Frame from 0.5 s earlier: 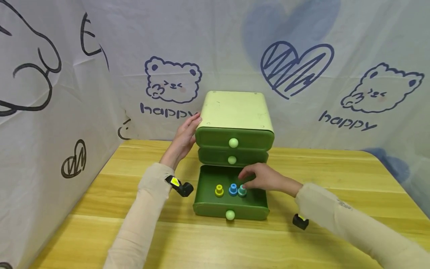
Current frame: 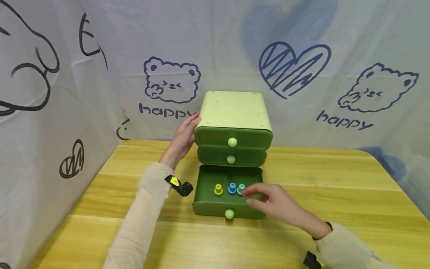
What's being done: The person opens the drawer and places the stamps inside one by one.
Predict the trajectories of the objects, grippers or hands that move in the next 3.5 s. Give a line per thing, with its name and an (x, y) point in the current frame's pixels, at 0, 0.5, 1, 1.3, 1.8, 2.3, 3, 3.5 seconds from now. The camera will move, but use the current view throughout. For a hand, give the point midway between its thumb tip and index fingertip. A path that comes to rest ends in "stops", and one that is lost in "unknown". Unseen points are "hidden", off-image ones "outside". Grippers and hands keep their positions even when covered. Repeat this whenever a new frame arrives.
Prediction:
green drawer with round knob: (229, 203) (229, 203) (229, 203) (230, 203) (229, 201) (231, 190) (230, 178) (230, 171)
right hand: (241, 193) (236, 213) (228, 215) (225, 214) (224, 212) (227, 197) (227, 184) (227, 177)

